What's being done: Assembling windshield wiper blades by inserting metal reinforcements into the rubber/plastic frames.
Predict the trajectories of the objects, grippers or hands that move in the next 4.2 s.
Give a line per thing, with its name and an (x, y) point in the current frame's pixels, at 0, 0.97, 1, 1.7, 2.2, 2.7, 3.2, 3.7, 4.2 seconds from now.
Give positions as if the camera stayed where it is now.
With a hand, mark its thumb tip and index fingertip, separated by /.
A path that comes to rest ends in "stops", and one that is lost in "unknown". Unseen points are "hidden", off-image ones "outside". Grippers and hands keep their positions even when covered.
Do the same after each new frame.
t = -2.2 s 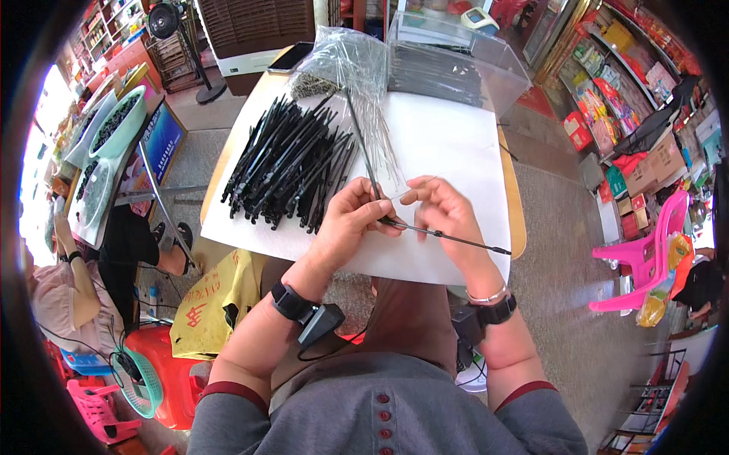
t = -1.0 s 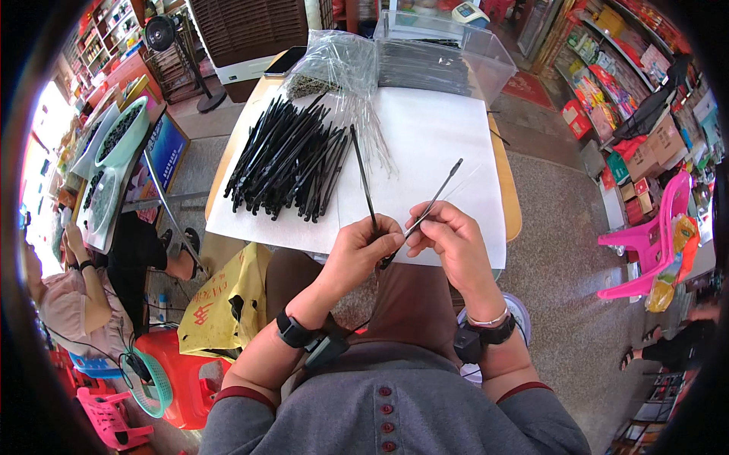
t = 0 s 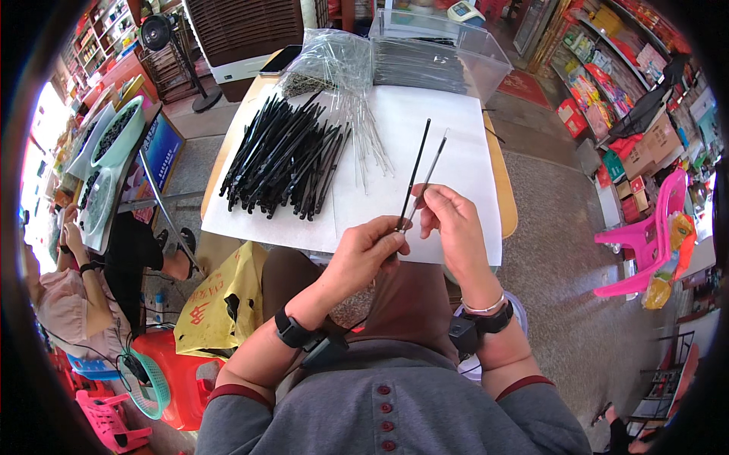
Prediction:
black hinged wiper frame: (417, 193) (451, 169) stops
black hinged wiper frame: hidden hidden hidden (330, 158) (324, 167) (334, 158) (327, 147) (341, 161) (378, 156)
thin metal reinforcement wire: hidden hidden hidden hidden hidden hidden (384, 126) (359, 148) (426, 165)
left hand: (404, 240)/(407, 226) (332, 201)/(325, 194) (333, 201)/(326, 195) (318, 192)/(317, 186) (311, 203)/(307, 194) (322, 209)/(319, 199) (324, 202)/(322, 196) (348, 214)/(349, 214) (378, 214)/(374, 205)
right hand: (430, 191)/(415, 195) (360, 217)/(363, 208) (362, 216)/(366, 207) (339, 220)/(344, 211) (341, 234)/(333, 230) (365, 227)/(357, 224) (379, 130)/(378, 129) (357, 147)/(356, 156) (414, 180)/(412, 175)

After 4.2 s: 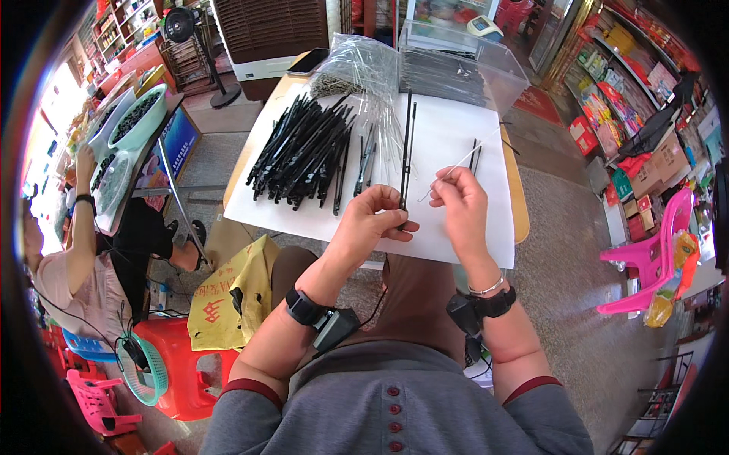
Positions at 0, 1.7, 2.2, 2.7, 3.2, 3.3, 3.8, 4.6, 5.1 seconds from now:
black hinged wiper frame: (407, 157) (429, 201) (429, 215) (406, 243) (399, 250) (398, 251) (401, 252) (422, 217) (483, 176)
thin metal reinforcement wire: (450, 169) (437, 173) (446, 187) (434, 212) (421, 235) (421, 235) (429, 237) (434, 200) hidden
left hand: (404, 212)/(400, 204) (407, 227)/(408, 213) (401, 249)/(402, 244) (394, 261)/(389, 266) (386, 273)/(376, 273) (387, 273)/(377, 273) (392, 273)/(390, 267) (404, 257)/(400, 250) (368, 189)/(357, 174)
right hand: (438, 183)/(436, 178) (429, 191)/(424, 190) (429, 224)/(417, 213) (409, 243)/(403, 245) (415, 248)/(403, 240) (416, 249)/(405, 240) (415, 252)/(407, 248) (415, 219)/(416, 206) (477, 176)/(482, 171)

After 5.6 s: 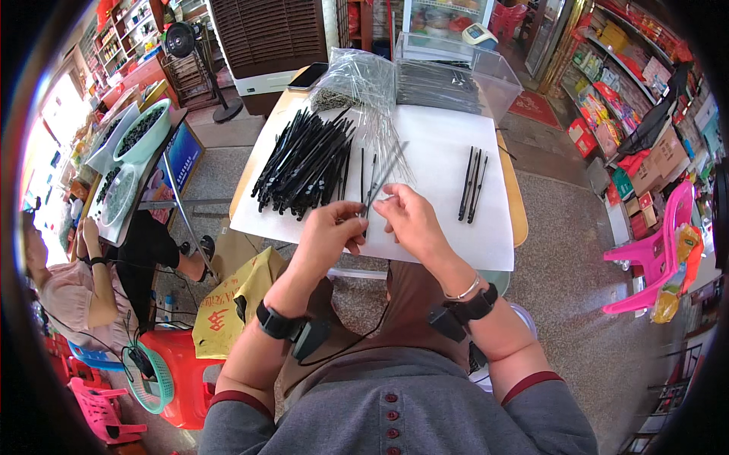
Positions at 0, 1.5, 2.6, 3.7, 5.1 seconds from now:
black hinged wiper frame: (379, 184) (380, 164) stops
thin metal reinforcement wire: hidden hidden (442, 152) (424, 153) (425, 164)
left hand: (363, 220)/(362, 211) (384, 208)/(383, 199) stops
right hand: (381, 207)/(385, 199) (433, 214)/(439, 212) (479, 137)/(482, 131) (418, 165)/(417, 164) (419, 170)/(418, 168)

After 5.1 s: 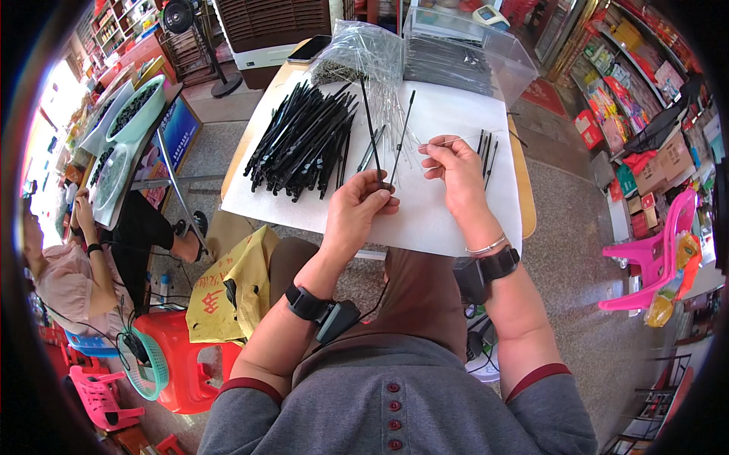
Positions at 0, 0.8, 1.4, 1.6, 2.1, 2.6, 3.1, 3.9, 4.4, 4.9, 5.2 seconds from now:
black hinged wiper frame: (386, 148) (400, 184) (398, 236) (398, 246) (398, 253) (381, 230) (378, 241) (404, 219) (484, 195) (498, 178) (498, 178)
black hinged wiper frame: (371, 150) (371, 150) (371, 150) (371, 150) (371, 150) (371, 150) (371, 150) (371, 150) (371, 150) (361, 169) (369, 200)
thin metal reinforcement wire: (433, 144) (437, 162) (437, 199) (430, 209) (427, 212) (430, 211) (417, 226) (431, 208) hidden hidden hidden
left hand: (385, 191)/(385, 176) (388, 204)/(393, 183) (383, 255)/(392, 231) (383, 263)/(393, 240) (384, 274)/(394, 250) (378, 248)/(371, 245) (384, 252)/(384, 250) (398, 244)/(397, 241) (398, 218)/(391, 202) (346, 197)/(342, 195) (352, 232)/(355, 226)
right hand: (427, 151)/(425, 149) (422, 177)/(420, 165) (421, 219)/(421, 205) (417, 226)/(417, 213) (416, 229)/(415, 218) (414, 237)/(412, 218) (413, 235)/(406, 229) (419, 224)/(417, 221) (485, 177)/(487, 166) (431, 186)/(436, 170) (362, 199)/(373, 173)

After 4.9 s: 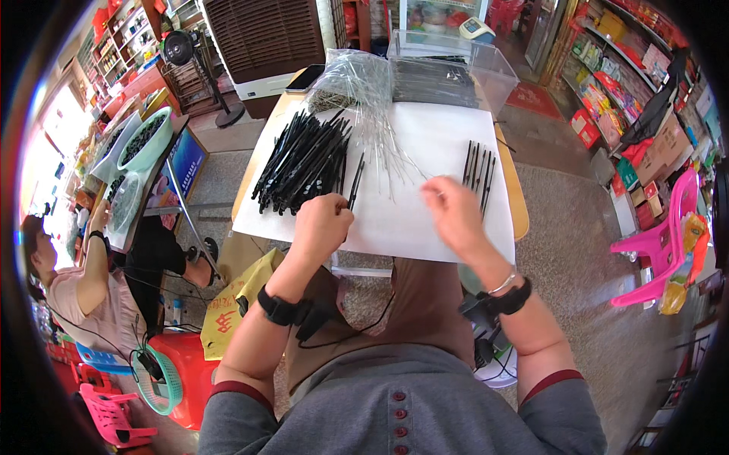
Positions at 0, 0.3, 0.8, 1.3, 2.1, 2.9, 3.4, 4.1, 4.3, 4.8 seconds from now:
black hinged wiper frame: (355, 185) (362, 212) (374, 172) (377, 171) (394, 212) (375, 196) (389, 202) (390, 205) stops
thin metal reinforcement wire: hidden hidden (410, 161) (415, 175) (454, 175) (467, 205) (431, 183) (426, 182) (425, 181) (412, 184)
left hand: (346, 214)/(343, 213) (353, 244)/(356, 239) (380, 209)/(380, 204) (382, 207)/(383, 201) (386, 227)/(389, 213) (371, 211)/(374, 197) (383, 222)/(388, 202) (386, 226)/(391, 204) (386, 227)/(392, 205) (386, 230)/(391, 213)
right hand: (423, 197)/(427, 182) (360, 214)/(369, 190) (428, 168)/(430, 167) (437, 202)/(437, 206) (428, 205)/(427, 198) (471, 207)/(464, 203) (433, 184)/(427, 182) (415, 196)/(407, 197) (414, 195)/(407, 195) (406, 196)/(401, 197)

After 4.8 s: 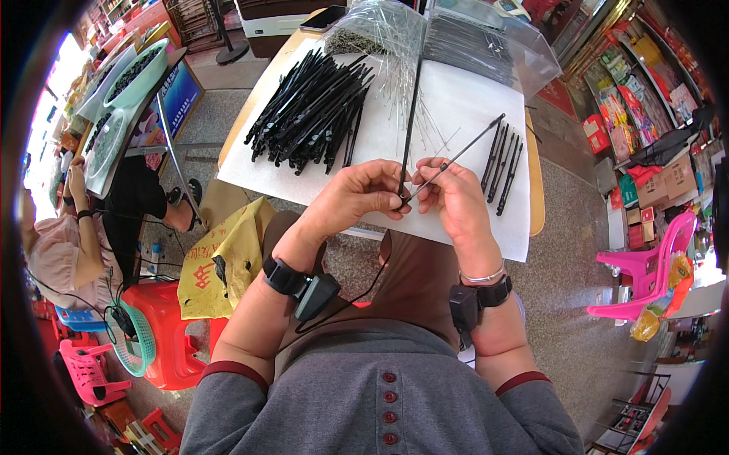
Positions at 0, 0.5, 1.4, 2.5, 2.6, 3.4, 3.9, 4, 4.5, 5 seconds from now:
black hinged wiper frame: (413, 180) (404, 184) (406, 190) (406, 188) (405, 189) (403, 214) (411, 212) (418, 211) (489, 178) (518, 170)
black hinged wiper frame: (351, 138) (351, 138) (351, 138) (351, 138) (351, 138) (351, 138) (351, 138) (351, 138) (351, 138) (372, 142)
thin metal reinforcement wire: (436, 154) (434, 154) (434, 153) (435, 149) (432, 152) (462, 181) (458, 185) (467, 175) hidden hidden
right hand: (427, 166)/(420, 165) (426, 165)/(418, 164) (425, 167)/(416, 164) (417, 166)/(411, 165) (420, 166)/(414, 164) (448, 197)/(442, 188) (450, 198)/(445, 196) (448, 194)/(446, 195) (476, 174)/(486, 157) (450, 169)/(461, 155)

